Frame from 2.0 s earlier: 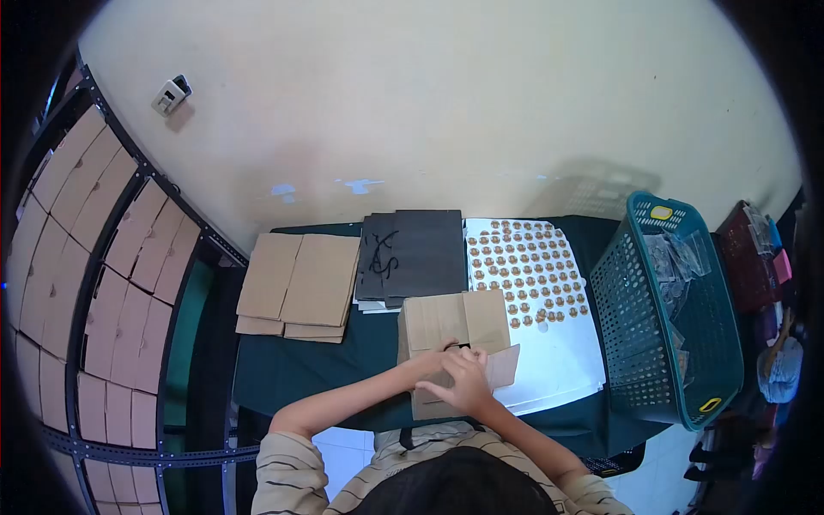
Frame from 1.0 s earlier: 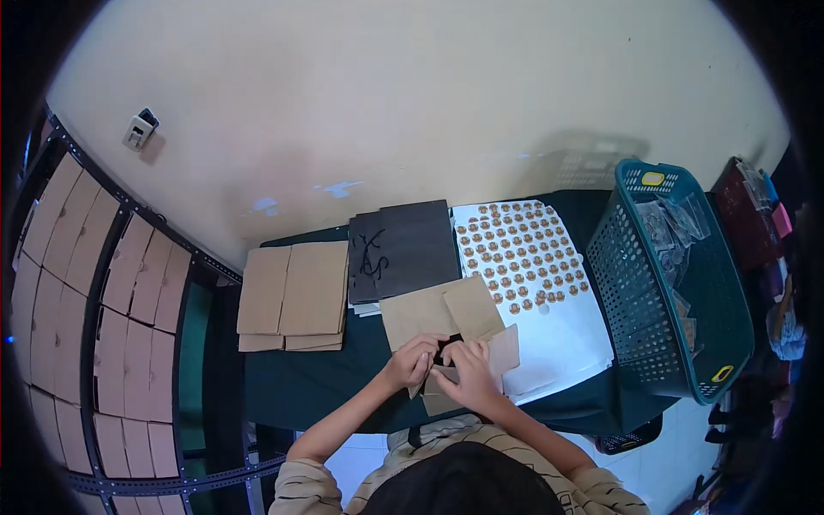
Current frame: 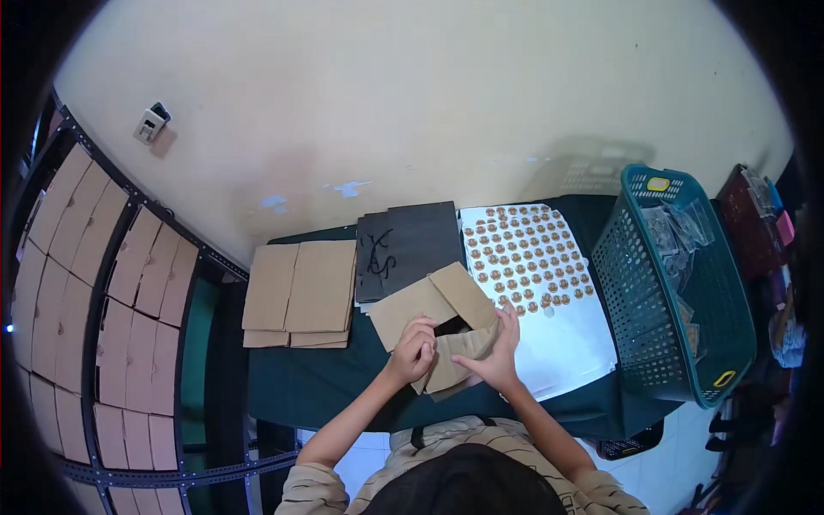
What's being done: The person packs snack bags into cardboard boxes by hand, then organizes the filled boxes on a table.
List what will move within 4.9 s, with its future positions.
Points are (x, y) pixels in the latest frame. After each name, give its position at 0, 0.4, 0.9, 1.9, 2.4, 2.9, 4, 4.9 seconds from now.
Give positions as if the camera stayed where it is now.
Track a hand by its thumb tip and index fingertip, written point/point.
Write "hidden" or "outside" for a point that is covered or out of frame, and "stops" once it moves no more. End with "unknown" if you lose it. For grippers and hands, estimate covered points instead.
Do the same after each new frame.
brown cardboard box: (436, 330) (435, 327) (435, 329) (430, 352) (433, 322) (452, 308) (456, 349) (455, 345)
left hand: (429, 343)/(429, 347) (429, 344)/(430, 348) (447, 349)/(445, 339) (423, 392)/(384, 346) (424, 380)/(378, 336) (351, 324)/(378, 323) (384, 351)/(379, 341) (450, 351)/(453, 338)
right hand: (458, 356)/(499, 310) (451, 353)/(489, 310) (454, 348)/(485, 310) (453, 357)/(482, 326) (467, 344)/(501, 308) (520, 329)/(516, 325) (531, 335)/(531, 318) (464, 343)/(460, 326)

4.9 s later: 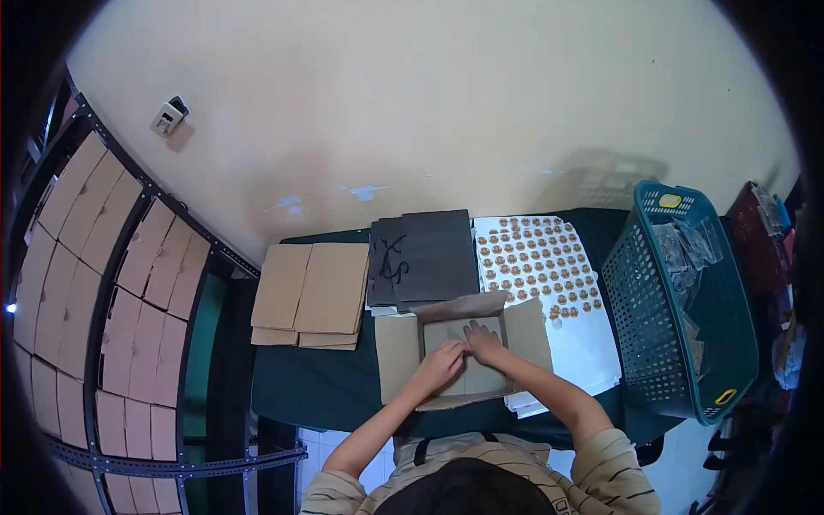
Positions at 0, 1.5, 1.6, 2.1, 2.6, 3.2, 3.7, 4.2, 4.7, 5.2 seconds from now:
left hand: (459, 358)/(462, 346) (447, 373)/(456, 354) (447, 371)/(457, 352) (438, 369)/(434, 338) (424, 363)/(417, 330) (467, 401)/(469, 376) (467, 402)/(457, 397) (439, 381)/(426, 356) (432, 381)/(425, 355) (442, 360)/(445, 355)
right hand: (472, 352)/(469, 334) (472, 380)/(468, 349) (473, 379)/(469, 349) (489, 361)/(493, 326) (509, 345)/(511, 324) (472, 328)/(460, 305) (466, 314)/(462, 310) (476, 379)/(482, 345) (493, 383)/(505, 359) (624, 352)/(633, 334)

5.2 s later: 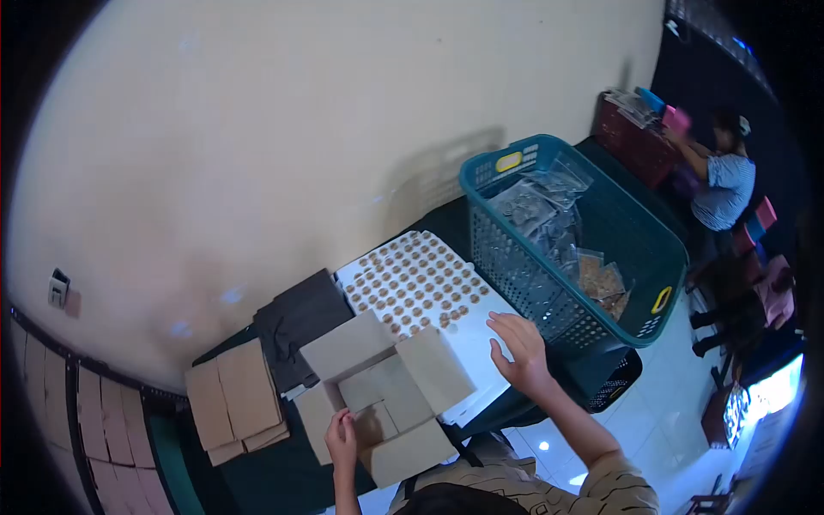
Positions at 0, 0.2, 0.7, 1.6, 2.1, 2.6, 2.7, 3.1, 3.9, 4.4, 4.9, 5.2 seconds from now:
brown cardboard box: (382, 399) (382, 399) (382, 399) (382, 399) (382, 399) (382, 399) (374, 401) (358, 415) stops
clear zip bag of tan square snacks: (597, 288) (597, 288) (609, 296) (590, 238) (460, 334) (388, 373) (378, 380) (345, 401) (335, 424) (338, 435) (345, 431) (347, 430)
left hand: (346, 419)/(348, 413) (406, 390)/(406, 382) (600, 330)/(601, 293) (585, 326)/(584, 298) (480, 340)/(467, 330) (404, 385)/(395, 379) (389, 389)/(382, 385) (352, 411)/(345, 406) (338, 440)/(332, 433) (337, 450)/(334, 454) (350, 450)/(339, 442) (354, 450)/(344, 442)
right hand: (495, 344)/(491, 325) (564, 318)/(566, 292) (624, 286)/(616, 266) (627, 264)/(633, 225) (523, 381)/(528, 324) (441, 378)/(436, 364) (433, 379)/(436, 356) (395, 404)/(398, 366) (407, 408)/(420, 400) (422, 341)/(425, 340) stops

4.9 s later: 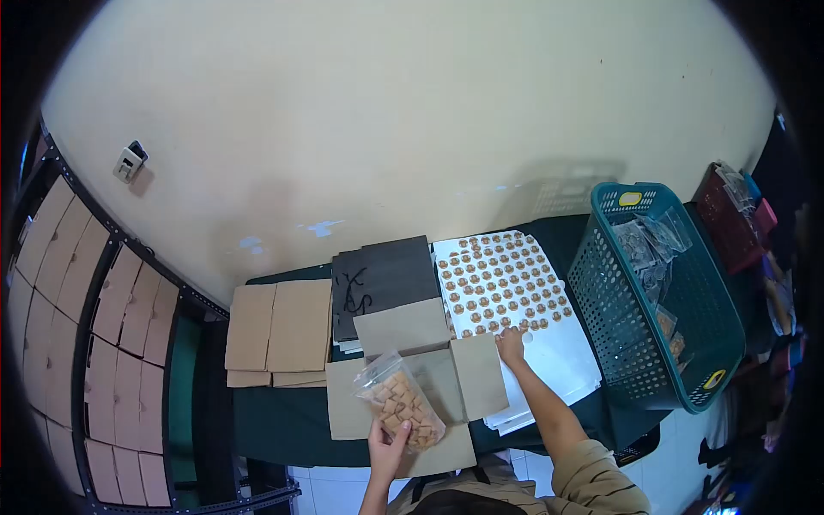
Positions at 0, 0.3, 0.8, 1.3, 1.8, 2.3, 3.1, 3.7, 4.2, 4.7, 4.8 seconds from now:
clear zip bag of tan square snacks: (400, 402) (404, 401) (402, 399) (403, 398) (405, 399) (412, 396) (455, 401) stops
round brown and white logo sticker: (498, 337) (498, 338) (499, 337) (500, 336) (501, 336) (509, 335) (458, 424) stops
left hand: (407, 423)/(397, 411) (412, 425)/(402, 413) (409, 423)/(398, 410) (411, 422)/(397, 406) (413, 424)/(402, 409) (422, 418)/(412, 402) (457, 419)/(447, 400) (433, 411)/(443, 402) (432, 413)/(443, 405) (451, 423)/(444, 402) (457, 427)/(447, 402)
right hand: (499, 340)/(503, 336) (496, 339)/(502, 336) (497, 337)/(502, 337) (497, 340)/(500, 337) (497, 340)/(502, 339) (511, 335)/(512, 335) (469, 418)/(468, 418) (469, 429)/(473, 424) (466, 419)/(467, 406) stops

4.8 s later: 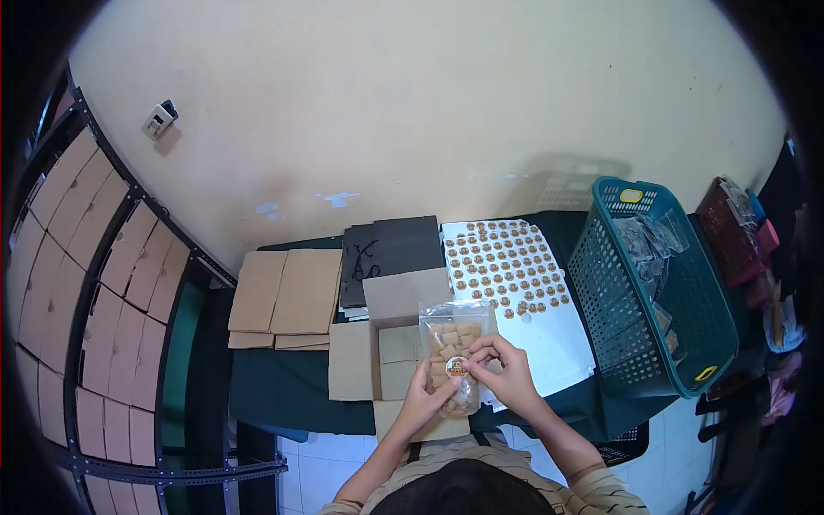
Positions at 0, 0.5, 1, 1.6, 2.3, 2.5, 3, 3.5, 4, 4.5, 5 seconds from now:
round brown and white logo sticker: (456, 367) (458, 368) (459, 372) (454, 374) (452, 359) (457, 359) (461, 361) (453, 365) (448, 363) (452, 364) (443, 380)
left hand: (457, 377)/(448, 355) (459, 380)/(449, 355) (461, 385)/(447, 356) (444, 367)/(445, 363) (444, 360)/(444, 366) (446, 360)/(447, 362) (454, 359)/(456, 354) (449, 355)/(449, 351) (440, 355)/(445, 350) (439, 357)/(444, 348) (417, 333)/(420, 333)
right hand: (468, 364)/(474, 352) (466, 368)/(476, 354) (460, 370)/(492, 328) (455, 373)/(463, 344) (457, 357)/(469, 338) (466, 353)/(472, 339) (466, 353)/(473, 338) (460, 362)/(466, 342) (456, 365)/(462, 341) (455, 361)/(464, 348) (440, 385)/(458, 356)

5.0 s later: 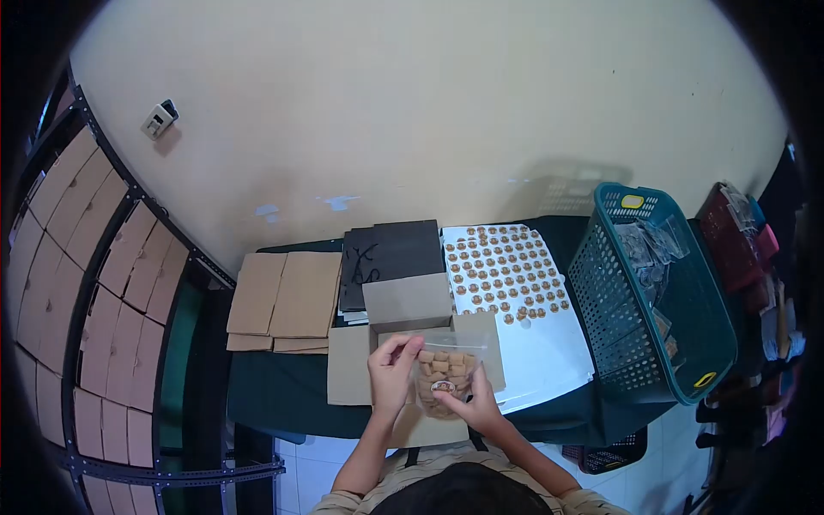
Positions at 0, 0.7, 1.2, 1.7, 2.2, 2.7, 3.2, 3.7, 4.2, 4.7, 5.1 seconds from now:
clear zip bag of tan square snacks: (445, 373) (429, 375) (426, 366) (441, 362) (438, 367) (419, 362) (428, 353) (419, 335) (397, 366) stops
round brown and white logo sticker: (443, 388) hidden hidden hidden hidden hidden hidden (422, 345) (396, 370) stops
left hand: (418, 341)/(420, 340) (416, 359)/(419, 358) (399, 344)/(400, 340) (431, 357)/(435, 347) (428, 351)/(428, 347) (392, 336)/(396, 339) (423, 357)/(398, 330) (408, 363)/(398, 337) (329, 381)/(314, 368) (374, 379)/(364, 366) (517, 341)/(516, 333)
right hand: (439, 392)/(458, 363) (441, 371)/(454, 367) (452, 365)/(458, 366) (439, 365)/(438, 359) (438, 362)/(445, 353) (442, 362)/(449, 354) (455, 345)/(455, 345) (436, 352)/(432, 334) (397, 377)/(402, 376) (419, 371)/(427, 368) (637, 337)/(633, 334)

